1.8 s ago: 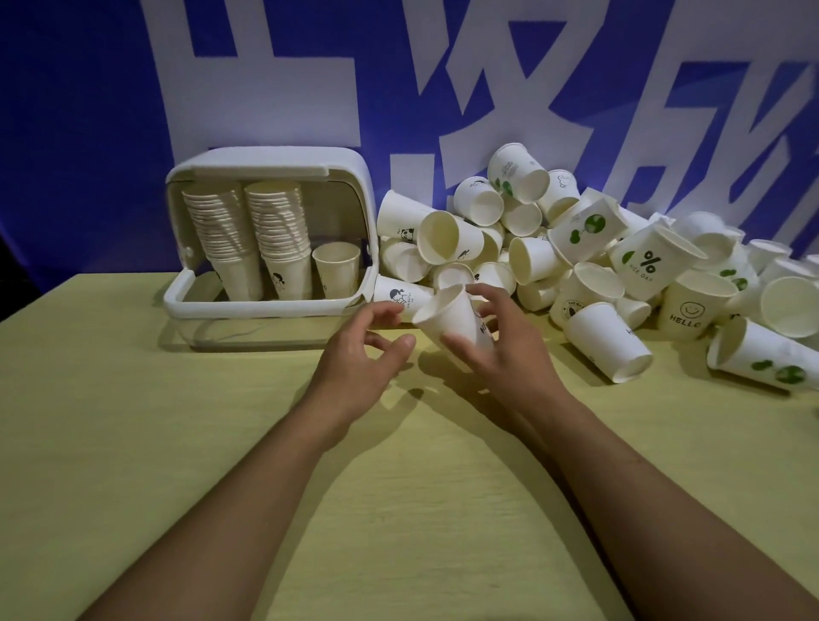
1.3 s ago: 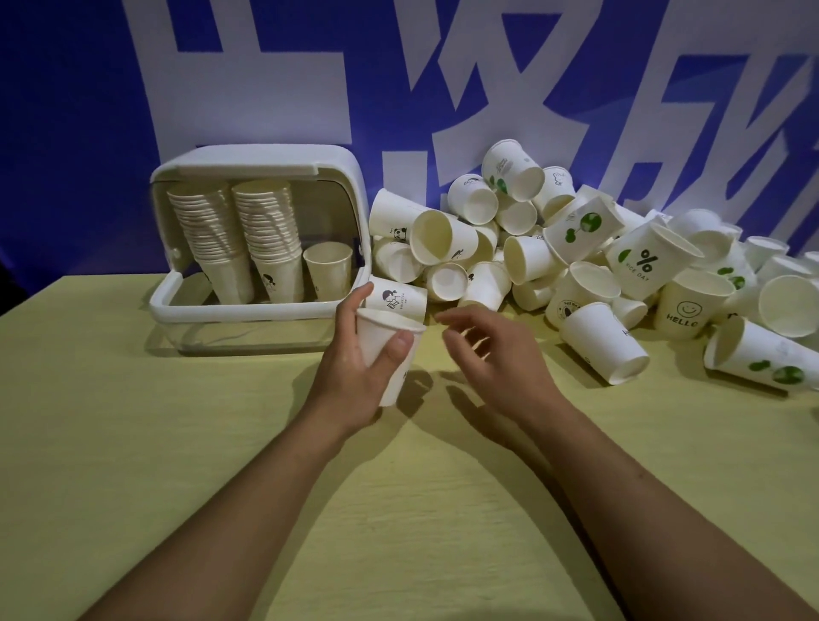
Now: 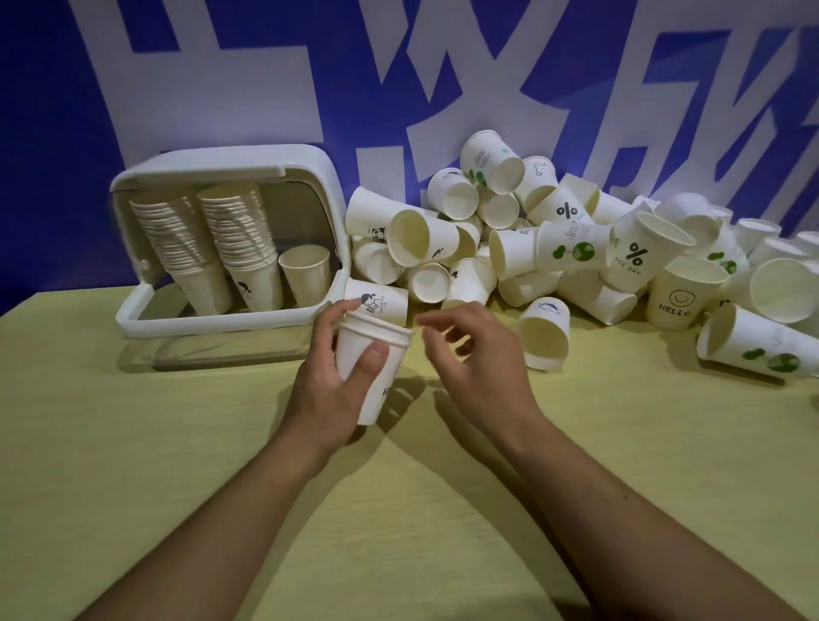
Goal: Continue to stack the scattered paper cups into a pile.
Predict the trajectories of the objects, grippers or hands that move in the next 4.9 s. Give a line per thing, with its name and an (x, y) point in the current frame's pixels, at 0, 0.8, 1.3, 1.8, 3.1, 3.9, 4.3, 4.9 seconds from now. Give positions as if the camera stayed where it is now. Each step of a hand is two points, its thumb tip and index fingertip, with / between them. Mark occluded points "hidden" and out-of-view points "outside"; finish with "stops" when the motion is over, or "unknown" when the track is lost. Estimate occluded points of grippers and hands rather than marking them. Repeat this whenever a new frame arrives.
stack of white paper cups: (367, 366) (394, 382) (391, 382) (403, 385) (405, 394) (351, 352) stops
paper cup with blue logo: (544, 333) (492, 325) (448, 321) (429, 359) hidden hidden hidden hidden
paper cup with green globe print: (572, 246) (572, 246) (572, 246) (572, 246) (488, 312) hidden hidden hidden
paper cup with girl drawing: hidden hidden hidden hidden hidden (406, 345) (419, 326) (420, 326)
left hand: (385, 345)/(361, 297) (414, 369)/(404, 317) (417, 376)/(402, 308) (435, 394)/(416, 315) (430, 395)/(426, 327) (370, 341)/(336, 287) (368, 340)/(333, 288) (360, 329)/(333, 270)
right hand: (422, 328)/(413, 317) (468, 338)/(498, 321) (474, 307)/(463, 268) (434, 329)/(407, 313) (484, 286)/(510, 249) (403, 339)/(398, 298) (415, 344)/(428, 302) (416, 347)/(428, 293)

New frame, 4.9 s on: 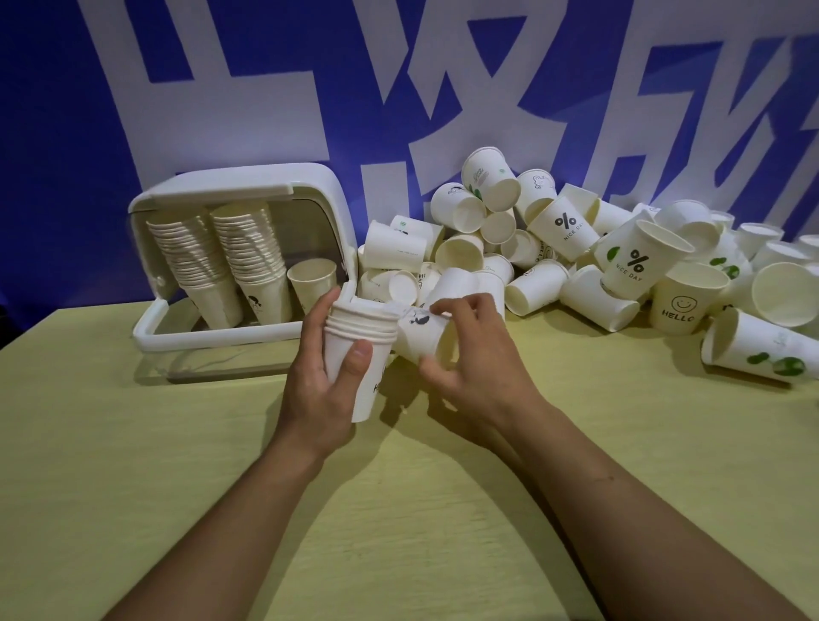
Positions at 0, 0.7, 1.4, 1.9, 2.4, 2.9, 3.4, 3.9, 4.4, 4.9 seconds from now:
stack of white paper cups: (357, 359) (404, 392) (332, 347) (357, 354) (379, 369) (388, 375) (400, 392) (366, 362) (323, 349) (322, 352)
paper cup with girl drawing: (425, 335) (446, 331) hidden hidden hidden hidden hidden hidden hidden hidden
paper cup with girl drawing: (450, 289) (450, 289) (450, 289) (476, 320) (479, 306) (486, 277) (425, 298) hidden hidden hidden
left hand: (366, 340)/(340, 284) (420, 389)/(411, 316) (339, 332)/(306, 276) (366, 344)/(340, 285) (388, 360)/(368, 297) (398, 369)/(384, 304) (419, 388)/(395, 307) (375, 351)/(336, 280) (326, 332)/(287, 281) (328, 334)/(282, 281)
right hand: (421, 356)/(432, 304) (477, 296)/(448, 273) (412, 341)/(413, 311) (462, 311)/(492, 282) (458, 312)/(511, 236) (480, 277)/(553, 220) (422, 324)/(472, 250) (394, 345)/(391, 293) (404, 288)/(419, 232) (403, 315)/(412, 292)

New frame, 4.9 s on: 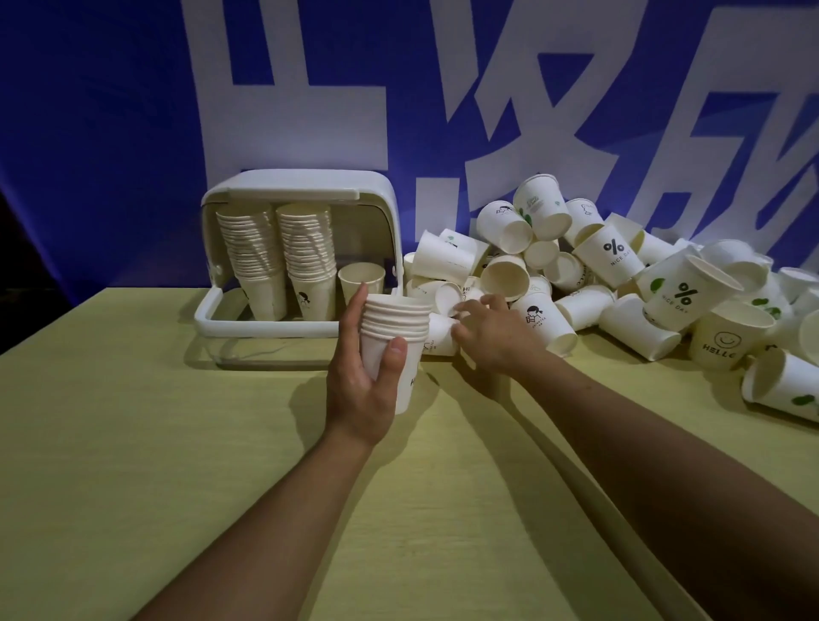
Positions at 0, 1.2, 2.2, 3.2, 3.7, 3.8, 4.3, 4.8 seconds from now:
stack of white paper cups: (392, 352) (454, 391) (408, 358) (430, 368) (439, 381) (437, 378) (406, 364) (401, 361)
paper cup with girl drawing: (439, 334) (533, 306) hidden hidden hidden hidden hidden hidden
paper cup with girl drawing: (544, 323) (544, 323) (544, 323) (523, 326) (468, 287) (459, 295) hidden hidden
white paper cup with small lettering: (504, 278) (504, 278) (504, 278) (504, 278) (504, 278) (504, 278) (504, 278) (472, 296)
left hand: (399, 335)/(361, 281) (469, 393)/(460, 324) (417, 342)/(388, 282) (440, 359)/(417, 292) (455, 371)/(436, 297) (453, 368)/(426, 293) (418, 345)/(384, 284) (414, 342)/(383, 282)
right hand: (451, 325)/(458, 304) (496, 335)/(540, 248) (501, 353)/(513, 320) (507, 326)/(525, 274) (463, 287)/(503, 236) (454, 298)/(493, 248) (446, 318)/(435, 299) (448, 292)/(468, 260)

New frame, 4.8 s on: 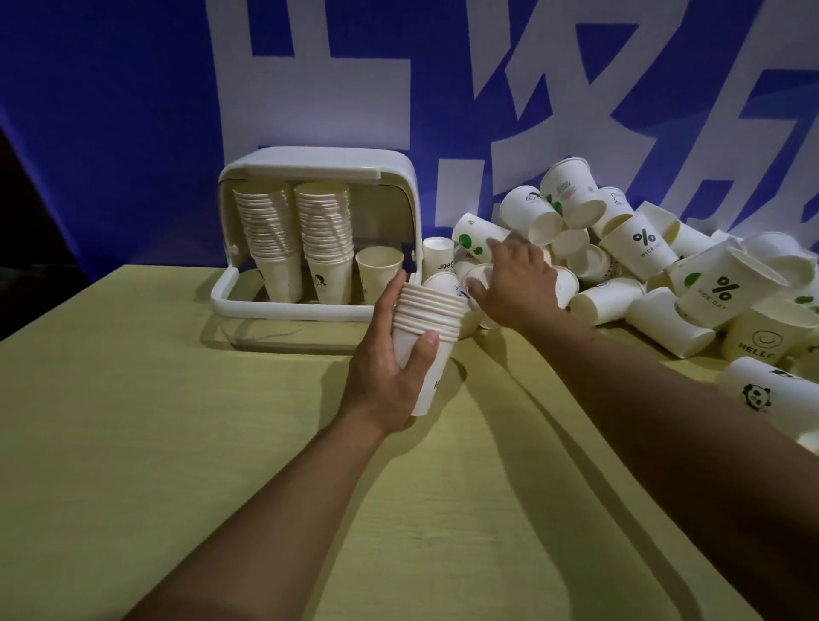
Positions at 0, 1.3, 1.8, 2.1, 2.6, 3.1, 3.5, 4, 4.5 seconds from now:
stack of white paper cups: (422, 348) (460, 372) (477, 376) (475, 376) (483, 380) (486, 379) (487, 380) (487, 382) (469, 366)
white paper cup with small lettering: (493, 284) (535, 278) (497, 330) hidden hidden hidden hidden hidden hidden
paper cup with green globe print: (572, 192) (572, 192) (572, 192) (572, 192) (658, 358) (626, 356) (552, 290) (505, 292) hidden
left hand: (436, 330)/(406, 266) (477, 367)/(462, 289) (493, 379)/(483, 298) (493, 379)/(481, 299) (495, 376)/(479, 295) (497, 377)/(481, 293) (498, 381)/(485, 299) (501, 385)/(483, 297) (482, 360)/(457, 283)
right hand: (469, 279)/(490, 246) (576, 242)/(582, 217) (514, 297)/(491, 283) (507, 311)/(472, 302) (629, 329)/(644, 307) (586, 359)/(610, 331) (573, 292)/(603, 253) (527, 316)/(570, 259) (526, 318)/(516, 315)

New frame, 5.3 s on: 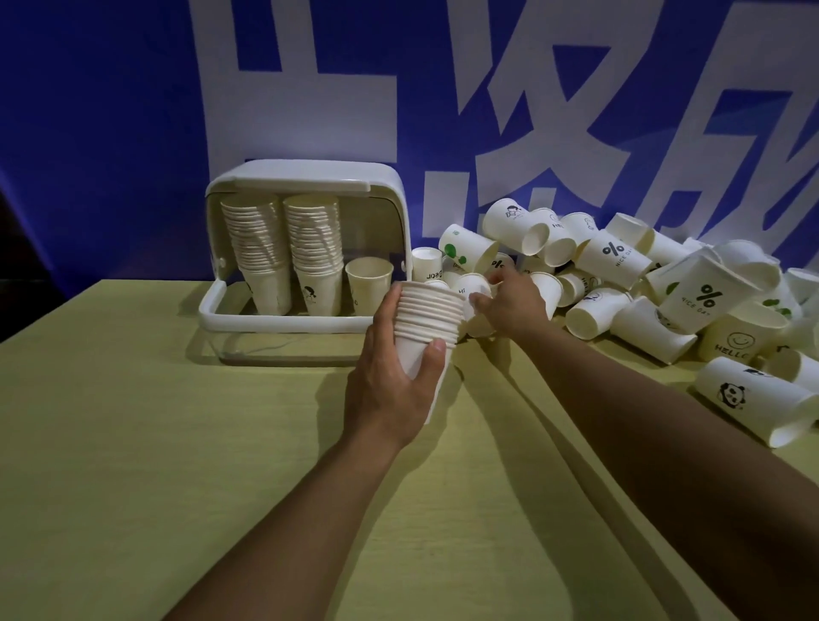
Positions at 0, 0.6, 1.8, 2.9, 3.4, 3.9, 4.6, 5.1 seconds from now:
stack of white paper cups: (424, 350) (463, 373) (418, 359) (430, 363) (470, 379) (467, 375) (423, 356) (430, 360)
paper cup with Hi print: (475, 303) (554, 267) hidden hidden hidden hidden hidden hidden
white paper cup with black print: hidden hidden (499, 320) (538, 304) (533, 300) (486, 325) hidden hidden
paper cup with smiley face: hidden hidden hidden (507, 300) (507, 300) (507, 300) (480, 302) (511, 343)
left hand: (439, 337)/(397, 284) (479, 373)/(453, 299) (444, 341)/(394, 275) (455, 350)/(411, 279) (489, 392)/(465, 300) (477, 372)/(461, 298) (436, 340)/(402, 278) (441, 342)/(411, 278)
right hand: (468, 295)/(488, 276) (549, 281)/(605, 228) (477, 343)/(485, 306) (508, 319)/(566, 267) (585, 279)/(567, 248) (513, 318)/(470, 291) (472, 307)/(474, 281) (498, 313)/(505, 307)

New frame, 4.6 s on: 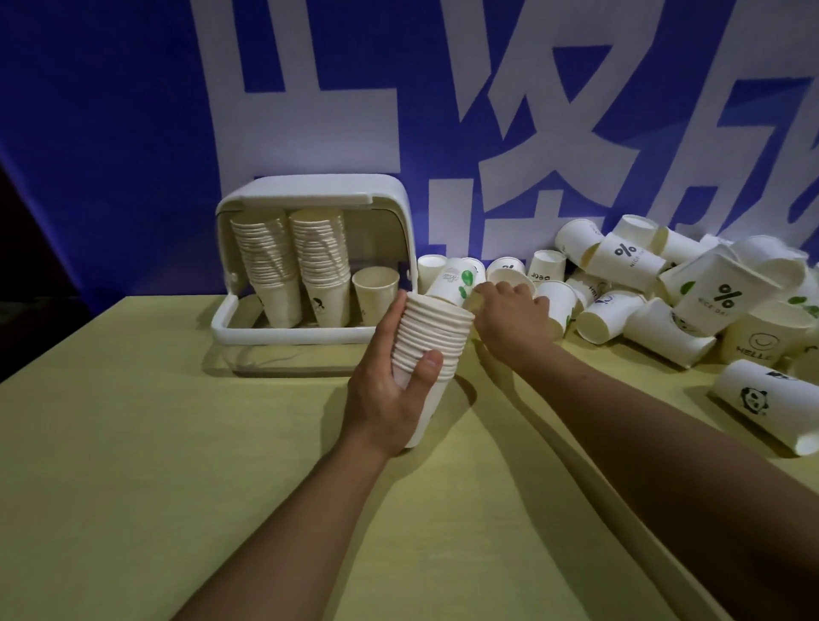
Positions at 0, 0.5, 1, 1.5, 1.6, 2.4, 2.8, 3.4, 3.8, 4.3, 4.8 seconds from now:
stack of white paper cups: (424, 366) (431, 370) (439, 373) (457, 382) (457, 383) (430, 368) (410, 361) (406, 360) (454, 371) (469, 384) (440, 372)
paper cup with smiley face: (486, 309) (518, 349) (542, 322) (535, 295) (535, 294) hidden hidden hidden hidden hidden hidden
paper cup with blue logo: hidden hidden hidden hidden hidden hidden (445, 301) (459, 330) (549, 304) (537, 299) (460, 324)
left hand: (436, 350)/(401, 289) (441, 352)/(410, 289) (452, 357)/(422, 291) (471, 371)/(446, 301) (470, 370)/(445, 300) (441, 351)/(410, 290) (420, 339)/(383, 286) (419, 336)/(380, 283) (464, 367)/(439, 297) (483, 385)/(466, 310) (457, 361)/(428, 296)
right hand: (478, 314)/(480, 287) (503, 320)/(511, 313) (529, 312)/(554, 278) (536, 293)/(583, 247) (538, 298)/(582, 248) (481, 331)/(474, 300) (432, 302)/(438, 276) (430, 331)/(457, 294) (543, 301)/(588, 261) (522, 309)/(584, 264) (478, 352)/(489, 309)

